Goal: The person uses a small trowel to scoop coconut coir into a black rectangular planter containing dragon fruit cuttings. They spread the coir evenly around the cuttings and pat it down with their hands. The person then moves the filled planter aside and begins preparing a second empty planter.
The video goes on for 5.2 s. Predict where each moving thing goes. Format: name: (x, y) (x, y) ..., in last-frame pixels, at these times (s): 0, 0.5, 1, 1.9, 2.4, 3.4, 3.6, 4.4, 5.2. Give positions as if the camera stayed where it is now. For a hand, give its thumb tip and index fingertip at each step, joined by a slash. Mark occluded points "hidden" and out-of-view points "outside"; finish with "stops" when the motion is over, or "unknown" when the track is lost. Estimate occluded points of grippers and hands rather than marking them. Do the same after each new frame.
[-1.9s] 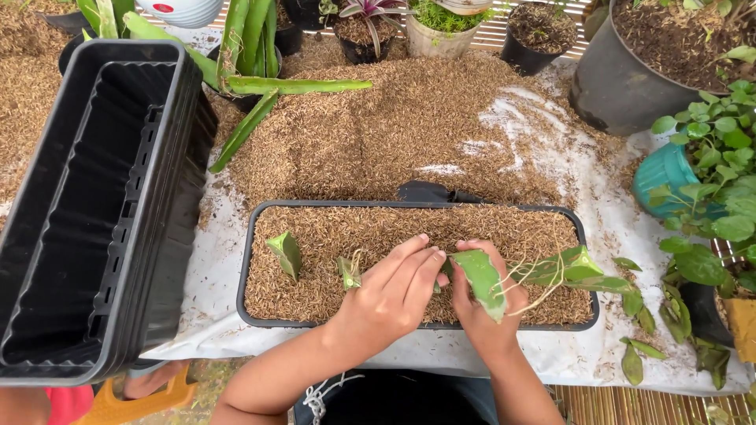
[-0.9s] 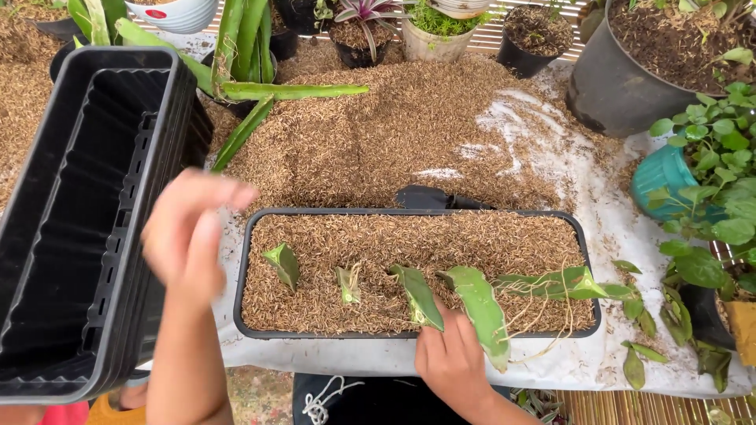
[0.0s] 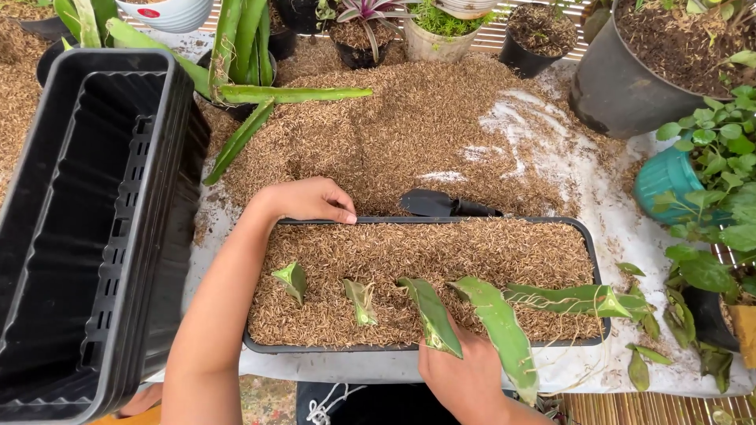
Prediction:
black rectangular planter with cuttings: (425, 283) (424, 286) (423, 285) (428, 289) (461, 279) (511, 261) (505, 261) (513, 251) (531, 254)
left hand: (353, 223)/(356, 227) (351, 221)/(353, 228) (350, 221)/(349, 229) (292, 208)/(306, 207) (326, 231)/(332, 226) (510, 192)/(511, 163) (556, 170)/(550, 141) (558, 158)/(558, 130) (472, 234)/(474, 210)
right hand: (434, 335)/(423, 297) (422, 344)/(400, 313) (520, 311)/(570, 286) (591, 343)/(593, 357) (631, 286)/(644, 286) (569, 304)/(579, 287) (566, 298)/(585, 288) (566, 305)/(577, 293) (598, 285)/(600, 273)

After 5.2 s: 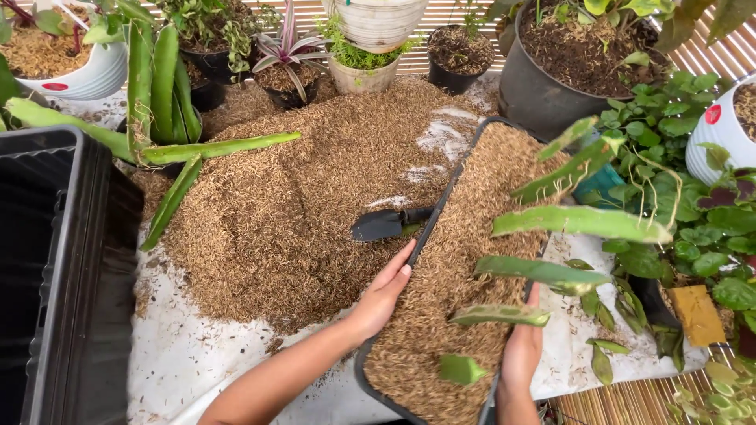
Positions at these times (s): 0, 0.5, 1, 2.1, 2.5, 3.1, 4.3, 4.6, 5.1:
black rectangular planter with cuttings: (470, 277) (514, 242) (511, 248) (557, 219) stops
small black trowel: (393, 221) (393, 221) (393, 221) (393, 221) (393, 221) (392, 225) (405, 218) (443, 169) (467, 209)
left hand: (410, 267)/(413, 240) (457, 263)/(446, 231) (468, 262)/(452, 235) (538, 268)/(509, 232) (322, 274)/(333, 262) (175, 287)/(179, 279) (170, 285)/(178, 276) stops
right hand: (535, 300)/(540, 283) (577, 250)/(573, 228) (599, 403)/(589, 363) (678, 328)/(685, 317) (448, 284)/(442, 271) (415, 227)/(415, 214) (419, 243)/(426, 243) (446, 199)/(457, 195) (469, 243)/(482, 239)

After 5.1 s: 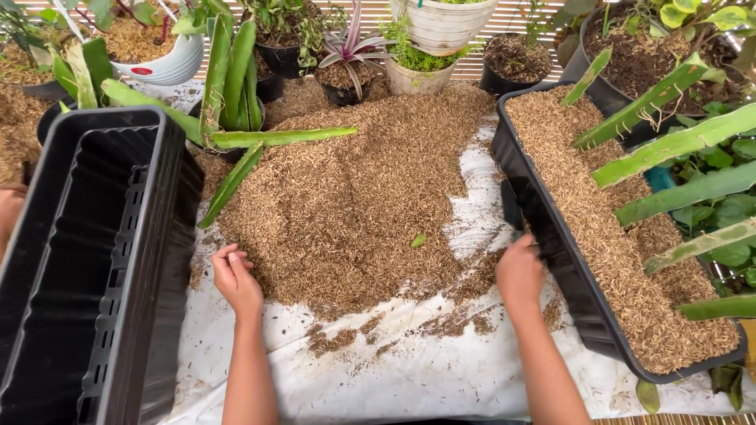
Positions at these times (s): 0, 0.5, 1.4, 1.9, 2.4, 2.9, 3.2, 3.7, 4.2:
small black trowel: (515, 213) (526, 244) (464, 290) (475, 256) (508, 300) (448, 257) (444, 258) (414, 277) (419, 278)
long dragon fruit cutting: (285, 137) (285, 137) (285, 137) (285, 137) (285, 137) (285, 137) (285, 137) (285, 137) (262, 135)
right hand: (513, 248)/(526, 245) (524, 282)/(535, 284) (467, 333)/(476, 332) (478, 300)/(485, 301) (504, 338)/(495, 346) (440, 304)/(441, 301) (465, 293)/(463, 293) (420, 259)/(422, 241) (313, 134)/(309, 125)

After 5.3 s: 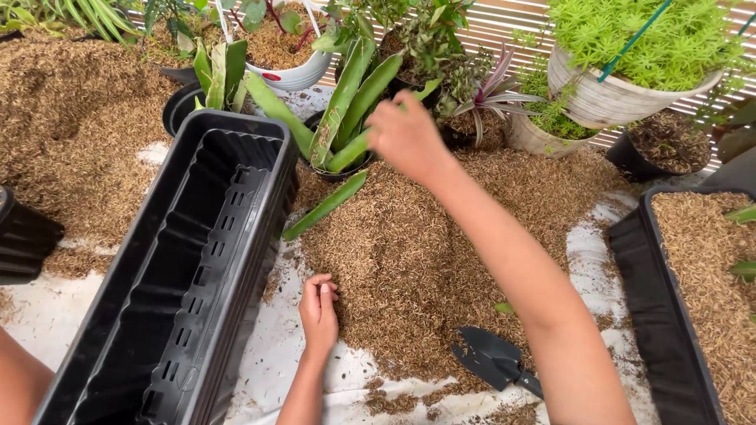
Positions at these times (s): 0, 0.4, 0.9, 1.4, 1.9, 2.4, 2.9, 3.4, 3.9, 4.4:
small black trowel: (499, 362) (499, 362) (499, 362) (499, 362) (501, 365) (472, 405) (473, 320) (495, 251) (423, 375) (441, 313)
long dragon fruit cutting: (378, 130) (400, 119) stops
shorter dragon fruit cutting: (326, 204) (336, 210) (360, 141) (370, 147) stops
right hand: (369, 143)/(373, 142) (363, 170)/(359, 176) (405, 109)/(386, 108) (458, 216)/(444, 196) (534, 410)/(547, 388) outside (480, 339)/(488, 326) (526, 271)/(523, 290) (458, 410)/(453, 392) (447, 333)/(448, 324)

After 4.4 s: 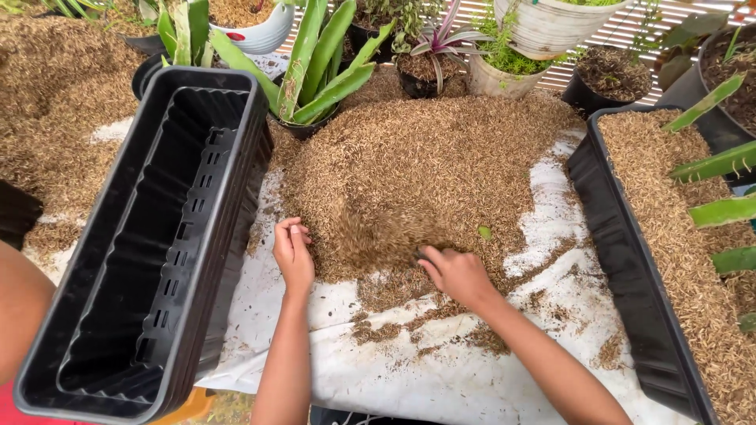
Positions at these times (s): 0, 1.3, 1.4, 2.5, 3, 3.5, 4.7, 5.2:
small black trowel: (416, 251) (569, 119) (564, 100) (552, 134) (565, 128) (539, 170) (490, 247) (489, 292)
right hand: (421, 263)/(422, 257) (577, 148)/(586, 123) (570, 133)/(577, 107) (557, 170)/(580, 136) (557, 172)/(572, 139) (543, 201)/(552, 180) (485, 284)/(508, 256) (483, 329)/(493, 310)

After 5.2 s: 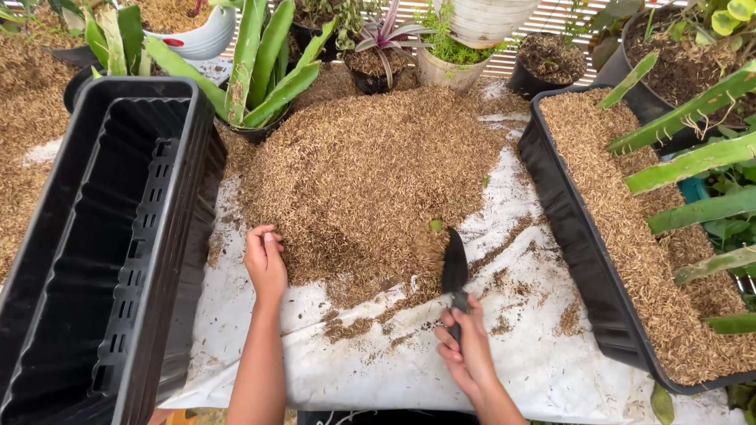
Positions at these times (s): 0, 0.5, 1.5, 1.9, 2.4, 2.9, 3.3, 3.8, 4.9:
small black trowel: (456, 277) (460, 292) (416, 247) (386, 282) (447, 276) (434, 286) (479, 307) (465, 282) (378, 286)
right hand: (452, 313)/(460, 294) (494, 314)/(488, 282) (432, 266)/(446, 252) (404, 300)/(420, 284) (466, 289)/(476, 274) (456, 302)/(468, 283) (511, 307)/(504, 304) (494, 283)/(492, 273) (395, 297)/(405, 281)

